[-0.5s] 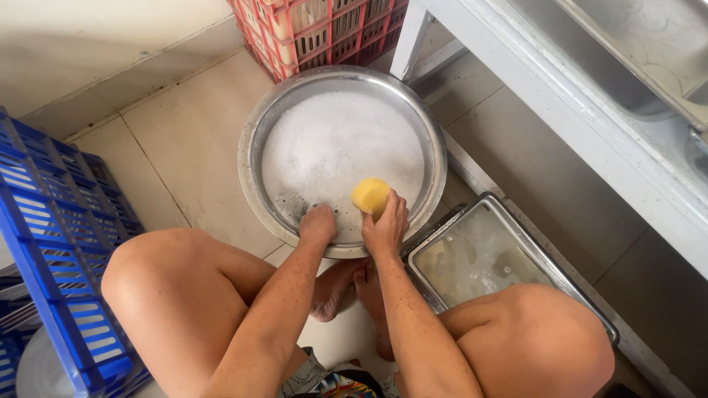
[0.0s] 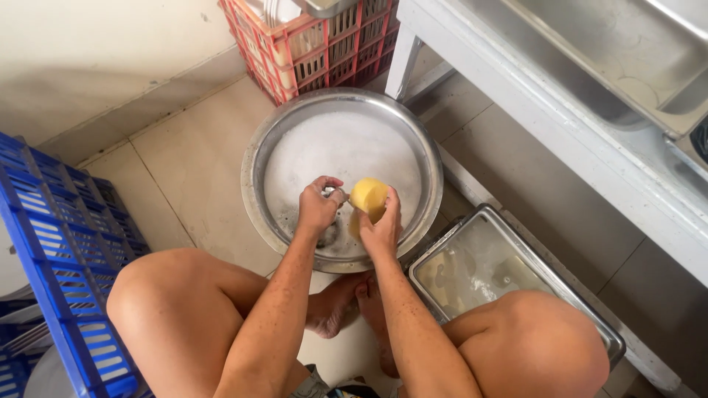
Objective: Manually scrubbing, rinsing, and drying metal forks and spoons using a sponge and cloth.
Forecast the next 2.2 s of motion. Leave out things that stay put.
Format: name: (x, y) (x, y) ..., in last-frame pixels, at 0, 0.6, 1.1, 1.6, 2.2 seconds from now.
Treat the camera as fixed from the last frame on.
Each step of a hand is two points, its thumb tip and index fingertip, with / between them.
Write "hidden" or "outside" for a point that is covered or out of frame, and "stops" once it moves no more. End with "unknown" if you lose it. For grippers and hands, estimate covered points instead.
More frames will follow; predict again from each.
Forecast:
yellow sponge: (370, 198) (359, 176) (370, 169) stops
metal spoon: (338, 196) (344, 195) (356, 196) stops
left hand: (339, 192)/(341, 186) (351, 189)/(363, 184) (349, 192)/(357, 194) stops
right hand: (359, 211)/(387, 189) (355, 188)/(367, 164) (365, 188)/(366, 163) stops

